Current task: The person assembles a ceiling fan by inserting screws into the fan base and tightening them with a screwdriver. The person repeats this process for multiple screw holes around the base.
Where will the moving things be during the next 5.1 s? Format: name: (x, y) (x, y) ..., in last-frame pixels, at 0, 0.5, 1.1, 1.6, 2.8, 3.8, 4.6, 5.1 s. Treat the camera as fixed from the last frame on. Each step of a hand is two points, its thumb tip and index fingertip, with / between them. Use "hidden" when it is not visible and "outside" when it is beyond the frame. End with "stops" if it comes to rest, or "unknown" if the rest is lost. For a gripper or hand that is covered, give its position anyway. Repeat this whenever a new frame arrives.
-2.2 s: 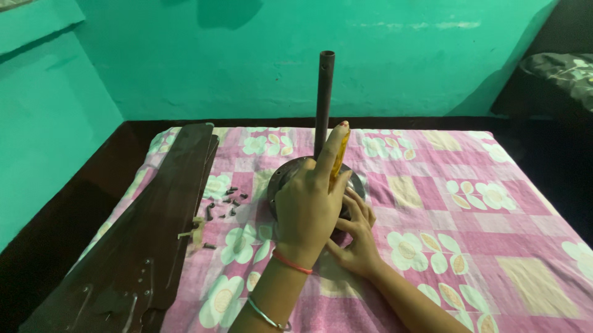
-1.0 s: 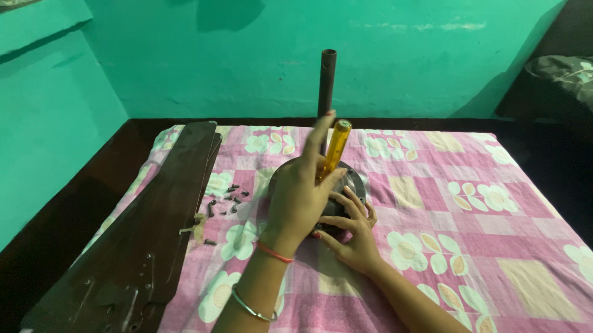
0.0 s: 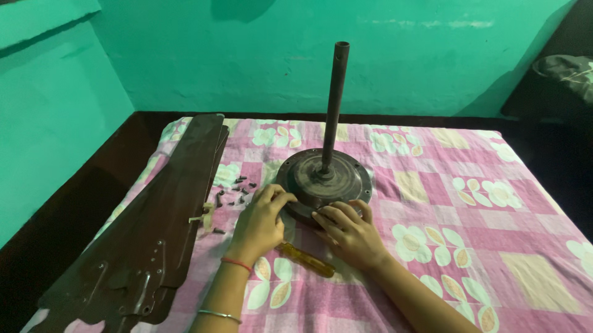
left hand: (277, 218)/(291, 202) (288, 222)/(290, 208) (299, 225)/(305, 205) (294, 226)/(295, 209) (318, 234)/(315, 217) (319, 233)/(308, 216) (199, 178)/(198, 203) (196, 177)/(198, 198)
right hand: (319, 232)/(315, 213) (330, 229)/(322, 213) (349, 225)/(351, 205) (350, 226)/(343, 210) (353, 224)/(353, 202) (348, 230)/(338, 212) (237, 223)/(234, 217) (220, 226)/(211, 217)

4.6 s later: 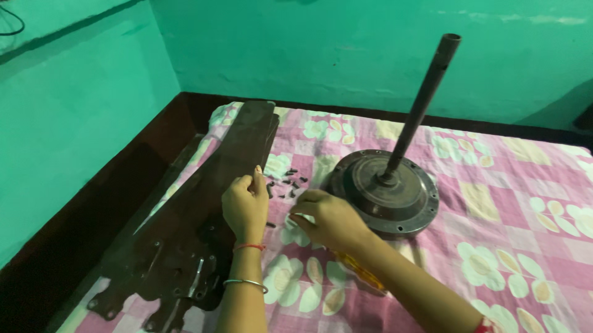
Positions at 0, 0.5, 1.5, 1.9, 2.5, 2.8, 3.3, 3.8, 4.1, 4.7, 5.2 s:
yellow-handled screwdriver: (343, 258) (344, 258) (345, 257) (351, 264) (362, 236) (359, 192) (414, 155) (435, 159) (437, 167) (442, 167) (443, 166)
small dark screw: (271, 225) (272, 217) (401, 222) (400, 223) (407, 221) (397, 225) stops
left hand: (260, 169)/(256, 194) (257, 169)/(256, 189) (350, 271)/(353, 255) (351, 269)/(357, 251) (367, 248)/(373, 236) (369, 207)/(362, 188) (432, 163)/(418, 109) (455, 173)/(470, 108) (457, 177)/(479, 117) (465, 178)/(483, 117) (462, 178)/(482, 115)
right hand: (296, 221)/(293, 214) (275, 221)/(267, 210) (405, 226)/(402, 214) (405, 231)/(401, 217) (413, 233)/(407, 216) (402, 234)/(399, 221) stops

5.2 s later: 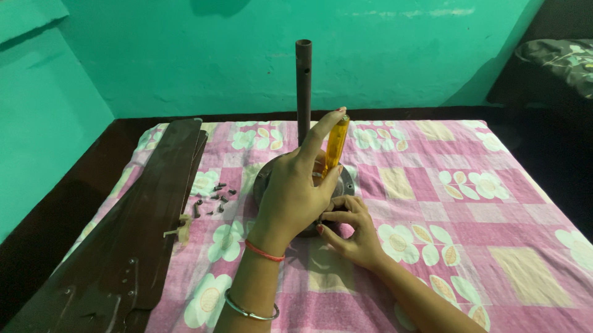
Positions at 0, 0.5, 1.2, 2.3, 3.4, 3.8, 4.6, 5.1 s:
yellow-handled screwdriver: (332, 161) (329, 160) (325, 159) (323, 160) (324, 161) (323, 159) (320, 159) (324, 162)
left hand: (343, 169)/(338, 110) (341, 168)/(333, 108) (337, 164)/(323, 106) (335, 163)/(321, 105) (337, 160)/(326, 105) (338, 160)/(324, 108) (334, 154)/(319, 106) (342, 161)/(328, 110)

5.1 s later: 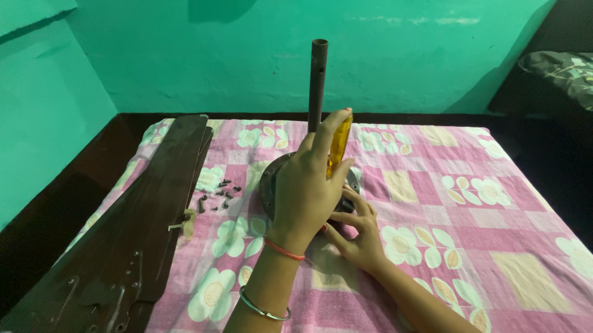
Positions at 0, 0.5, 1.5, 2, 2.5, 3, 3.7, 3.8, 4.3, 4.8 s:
left hand: (352, 161)/(342, 110) (348, 156)/(340, 102) (352, 157)/(340, 108) (348, 157)/(341, 105) (350, 162)/(347, 110) (347, 152)/(340, 106) (344, 151)/(333, 102) (349, 152)/(334, 105) (348, 151)/(340, 103) (356, 159)/(345, 105)

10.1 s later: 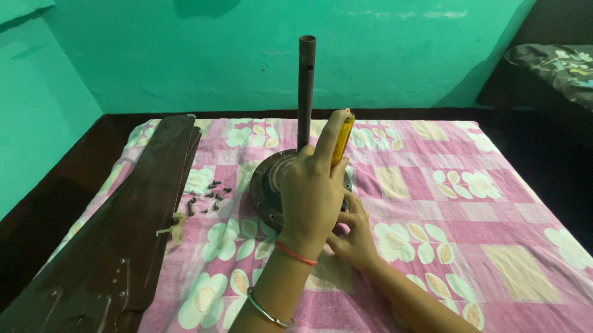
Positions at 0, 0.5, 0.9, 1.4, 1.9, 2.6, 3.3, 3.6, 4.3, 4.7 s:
yellow-handled screwdriver: (337, 157) (356, 161) (339, 155) (322, 158) (324, 159) (320, 159) (316, 157) (321, 158) (328, 162) (327, 161)
left hand: (347, 159)/(340, 109) (359, 168)/(362, 119) (341, 159)/(342, 103) (339, 155)/(325, 104) (340, 162)/(325, 109) (334, 155)/(332, 98) (335, 152)/(321, 106) (337, 160)/(325, 111) (348, 164)/(335, 114) (343, 162)/(331, 113)

